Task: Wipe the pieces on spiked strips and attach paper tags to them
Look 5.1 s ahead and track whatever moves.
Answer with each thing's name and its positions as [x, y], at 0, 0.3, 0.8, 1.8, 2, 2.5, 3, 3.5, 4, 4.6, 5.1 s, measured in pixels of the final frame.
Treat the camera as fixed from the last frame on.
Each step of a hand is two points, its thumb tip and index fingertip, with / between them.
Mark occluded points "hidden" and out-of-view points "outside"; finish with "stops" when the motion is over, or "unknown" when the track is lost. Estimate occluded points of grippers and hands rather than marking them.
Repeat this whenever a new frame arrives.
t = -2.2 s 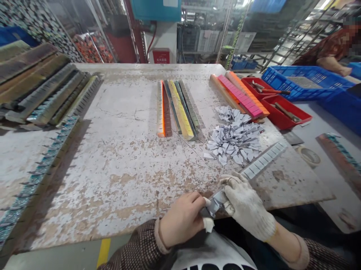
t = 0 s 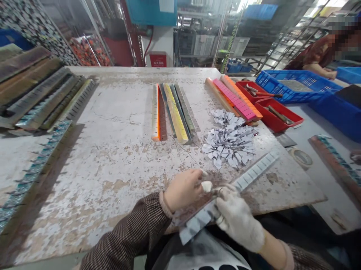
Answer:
long gray spiked strip: [229, 194] [227, 196] [230, 193] [224, 202] [222, 203] [221, 202] [218, 202] [222, 199] [225, 195] [230, 192] [223, 197]
small white paper tag: hidden [225, 153] [233, 170] [220, 205] [218, 206] [216, 206] hidden hidden hidden hidden hidden
left hand: [206, 188]/[205, 185] [224, 164]/[223, 159] [222, 175]/[226, 172] [210, 219]/[203, 216] [211, 235]/[204, 220] [208, 239]/[204, 217] [209, 239]/[201, 220] [203, 217]/[200, 213] [235, 164]/[236, 163] [230, 170]/[224, 162] [219, 172]/[219, 165]
right hand: [215, 204]/[216, 205] [241, 199]/[240, 199] [243, 176]/[239, 176] [229, 206]/[227, 207] [226, 207]/[224, 207] [225, 208]/[224, 210] [221, 202]/[219, 202] [228, 202]/[228, 203] [265, 193]/[266, 192] [263, 188]/[263, 188] [237, 170]/[238, 169]

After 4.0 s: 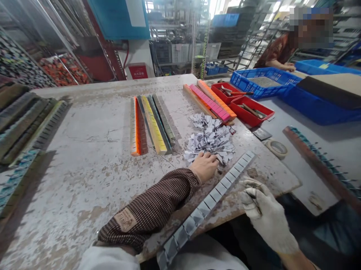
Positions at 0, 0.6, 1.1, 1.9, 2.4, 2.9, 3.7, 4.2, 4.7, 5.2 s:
long gray spiked strip: [208, 204] [211, 200] [208, 205] [208, 205] [203, 215] [208, 208] [205, 211] [204, 212] [204, 209] [205, 207]
small white paper tag: hidden hidden hidden [196, 173] [204, 199] [208, 208] [202, 212] hidden hidden hidden
left hand: [216, 169]/[217, 168] [212, 175]/[206, 168] [202, 179]/[202, 173] [189, 184]/[190, 186] [205, 206]/[197, 209] [201, 227]/[196, 222] [199, 240]/[195, 226] [197, 236]/[195, 228] [194, 168]/[193, 164] [207, 162]/[205, 159]
right hand: [242, 195]/[243, 194] [239, 191]/[240, 191] [218, 175]/[219, 173] [209, 176]/[207, 175] [209, 200]/[207, 188] [215, 209]/[217, 212] [210, 207]/[209, 205] [208, 204]/[205, 203] [225, 196]/[223, 196] [230, 195]/[231, 197]

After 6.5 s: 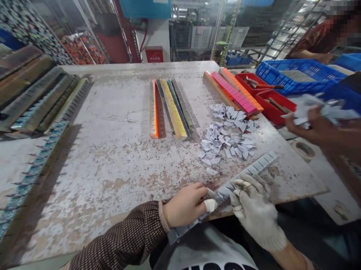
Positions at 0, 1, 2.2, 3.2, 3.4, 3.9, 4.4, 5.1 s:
long gray spiked strip: [223, 194] [214, 197] [218, 203] [213, 201] [213, 199] [206, 202] stops
small white paper tag: hidden [216, 151] [229, 178] [224, 188] [223, 188] hidden hidden hidden
small white paper tag: hidden hidden hidden hidden hidden [204, 149] [205, 152] [227, 187]
left hand: [214, 204]/[214, 203] [213, 162]/[214, 160] [223, 186]/[216, 192] [213, 203]/[209, 200] [212, 203]/[207, 201] [200, 155]/[202, 153] [205, 159]/[208, 159] [212, 201]/[212, 197]
right hand: [233, 192]/[233, 193] [243, 184]/[244, 186] [244, 187]/[238, 187] [231, 187]/[229, 186] [229, 186]/[224, 183] [237, 188]/[237, 189] [234, 171]/[233, 167] [233, 190]/[235, 191]

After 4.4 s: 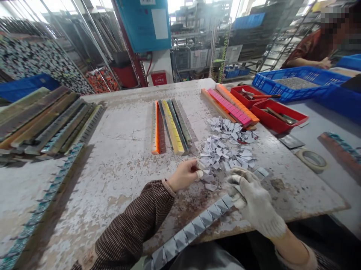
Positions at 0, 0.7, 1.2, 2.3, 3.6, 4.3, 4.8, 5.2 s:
long gray spiked strip: [204, 220] [205, 220] [204, 222] [202, 226] [202, 225] [203, 222] [208, 216] [211, 213]
small white paper tag: [201, 167] [224, 203] [221, 204] hidden hidden hidden hidden hidden
left hand: [202, 174]/[204, 173] [208, 217]/[209, 214] [208, 219]/[207, 215] [208, 220]/[202, 219] [213, 206]/[220, 199] [211, 223]/[214, 214] [212, 225]/[211, 215] [216, 216]/[210, 207]
right hand: [230, 186]/[229, 181] [232, 206]/[233, 207] [231, 206]/[232, 206] [225, 204]/[223, 200] [246, 195]/[247, 194] [237, 195]/[238, 196] [234, 194]/[228, 193] [240, 194]/[238, 193]

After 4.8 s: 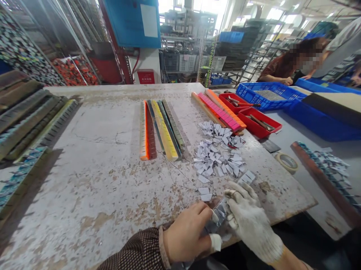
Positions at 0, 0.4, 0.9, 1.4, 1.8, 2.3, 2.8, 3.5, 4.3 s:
long gray spiked strip: [206, 229] [210, 225] [211, 220] [205, 232] [204, 235] [202, 240] [200, 242] [195, 249] [192, 251]
small white paper tag: hidden hidden [211, 164] [233, 188] [234, 198] [229, 200] hidden hidden hidden
left hand: [211, 240]/[210, 228] [215, 229]/[209, 219] [206, 173]/[209, 172] [226, 196]/[227, 198] [214, 218]/[214, 219] stops
right hand: [231, 202]/[225, 200] [237, 202]/[235, 200] [255, 197]/[254, 196] [243, 189]/[240, 190] [240, 197]/[239, 198] [236, 198]/[236, 199] [239, 197]/[237, 197] [237, 201]/[232, 197] [230, 192]/[232, 194]

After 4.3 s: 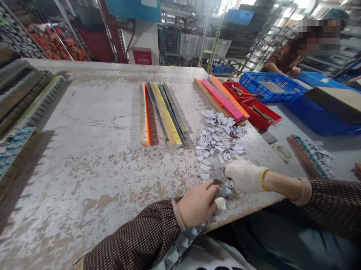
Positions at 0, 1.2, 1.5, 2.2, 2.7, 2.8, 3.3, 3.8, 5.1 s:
long gray spiked strip: [193, 229] [200, 219] [200, 218] [201, 215] [201, 215] [201, 216] [201, 217] [202, 211] [199, 220]
small white paper tag: hidden [229, 172] [234, 176] [238, 181] [236, 181] [235, 181] hidden hidden hidden
small white paper tag: hidden hidden hidden hidden hidden hidden hidden [230, 151] [236, 184]
left hand: [216, 202]/[216, 201] [225, 182]/[230, 180] [229, 182]/[231, 181] [224, 181]/[228, 181] [221, 181]/[224, 183] [221, 182]/[223, 183] [221, 182]/[223, 184] [224, 158]/[225, 156] [218, 198]/[219, 199]
right hand: [230, 178]/[232, 180] [236, 168]/[231, 158] [243, 172]/[238, 160] [243, 184]/[245, 186] [241, 185]/[243, 187] [242, 185]/[242, 186] [238, 184]/[235, 182] [232, 187]/[232, 189] [243, 186]/[244, 188]

